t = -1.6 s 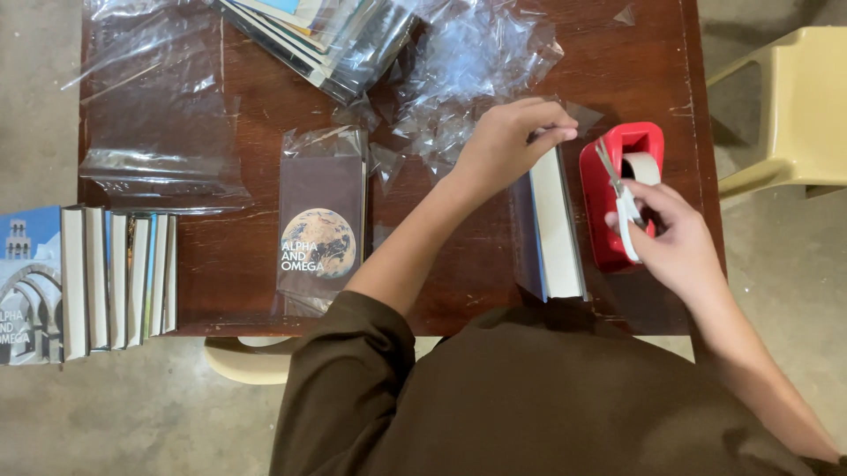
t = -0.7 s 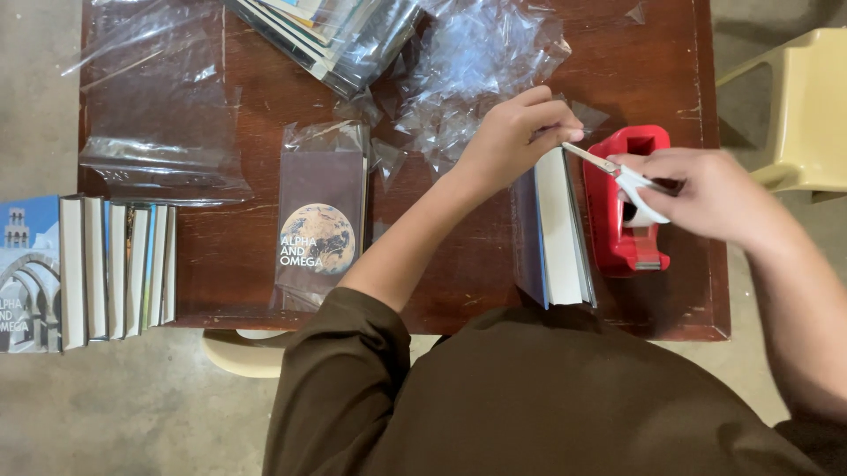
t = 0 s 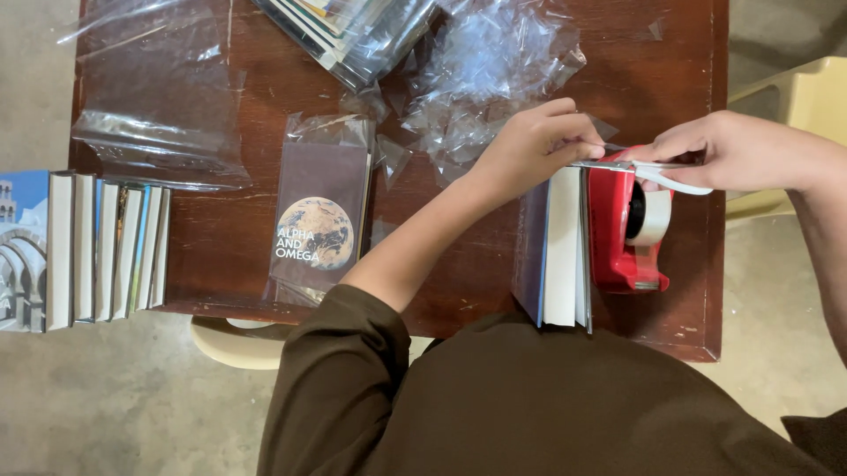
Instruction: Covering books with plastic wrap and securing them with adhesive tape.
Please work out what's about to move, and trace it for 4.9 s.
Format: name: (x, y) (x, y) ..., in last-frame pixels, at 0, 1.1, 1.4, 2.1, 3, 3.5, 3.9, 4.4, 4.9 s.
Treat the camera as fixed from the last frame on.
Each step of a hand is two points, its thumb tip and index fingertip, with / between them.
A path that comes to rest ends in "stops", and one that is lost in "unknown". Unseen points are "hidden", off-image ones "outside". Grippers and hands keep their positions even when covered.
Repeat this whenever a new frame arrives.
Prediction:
hardcover book in clear plastic wrap: (559, 246) (561, 218) (539, 225) (524, 220) (515, 229) (517, 238) (522, 252) (526, 258) (535, 217)
white-handled scissors: (642, 169) (592, 185) (592, 212) (609, 225) (624, 221) (650, 212) (629, 215) (611, 237) (599, 202)
clear plastic offcut: hidden hidden hidden hidden hidden hidden (601, 128) (502, 135) hidden
left hand: (594, 153)/(593, 149) (572, 252)/(594, 192) (521, 241)/(602, 170) (531, 228)/(596, 162) (526, 241)/(604, 179) (526, 252)/(610, 207) (567, 224)/(595, 152) (488, 142)/(482, 140) (544, 249)/(529, 199)
right hand: (674, 182)/(635, 166) (577, 222)/(568, 166) (552, 227)/(589, 182) (588, 240)/(593, 217) (619, 239)/(609, 217) (665, 223)/(634, 213) (608, 289)/(616, 213) (565, 276)/(591, 233) (553, 242)/(577, 188)

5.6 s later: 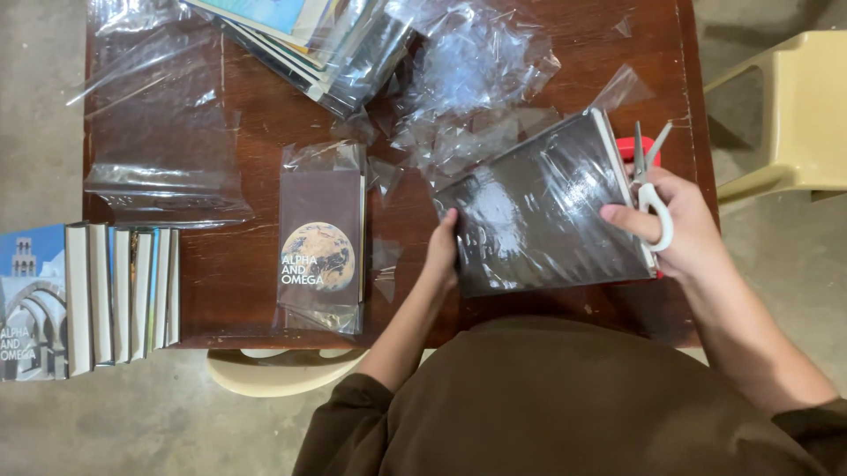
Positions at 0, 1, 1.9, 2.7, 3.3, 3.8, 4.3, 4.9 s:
hardcover book in clear plastic wrap: (549, 209) (562, 240) (554, 255) (554, 262) (529, 244) (495, 245) (498, 250) (504, 255)
white-handled scissors: (644, 185) (582, 205) (602, 186) (595, 178) (559, 178) (610, 204) (604, 221) (623, 218)
left hand: (451, 212)/(466, 225) (542, 151)/(539, 147) (543, 161)/(536, 163) (548, 167)/(542, 169) (530, 219)/(499, 134) (512, 244)/(539, 154) (508, 259)/(557, 169) (508, 268)/(578, 188)
right hand: (612, 215)/(623, 200) (603, 222)/(591, 195) (629, 195)/(592, 181) (619, 179)/(579, 177) (589, 223)/(582, 196) (591, 245)/(574, 217) (622, 234)/(593, 203) (681, 226)/(640, 208)

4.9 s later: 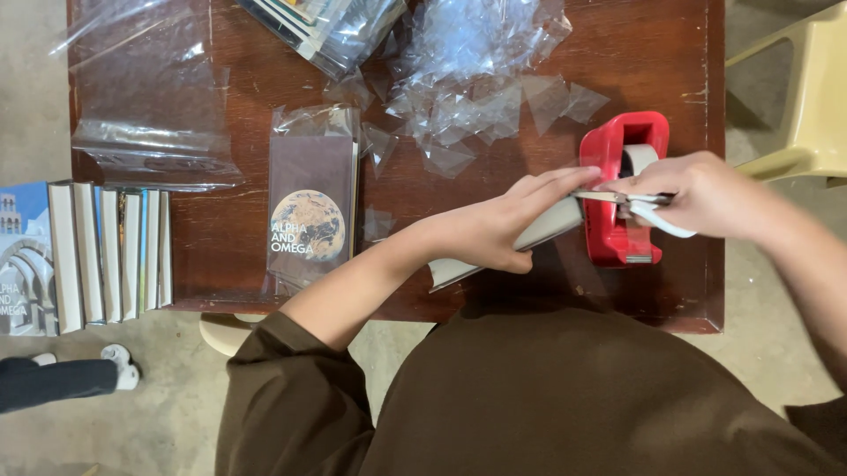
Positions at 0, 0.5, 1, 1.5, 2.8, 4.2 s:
hardcover book in clear plastic wrap: (511, 243) (511, 251) (517, 252) (524, 254) (526, 266) (487, 191)
white-handled scissors: (635, 205) (638, 203) (638, 238) (631, 252) (652, 218) (578, 165)
left hand: (514, 257)/(593, 175) (513, 266)/(592, 188) (522, 267)/(596, 176) (529, 268)/(604, 181) (527, 281)/(613, 204) (442, 169)/(422, 150)
right hand: (696, 214)/(654, 194) (650, 213)/(618, 201) (638, 260)/(622, 226) (633, 273)/(620, 241) (676, 226)/(636, 217) (543, 186)/(556, 149)

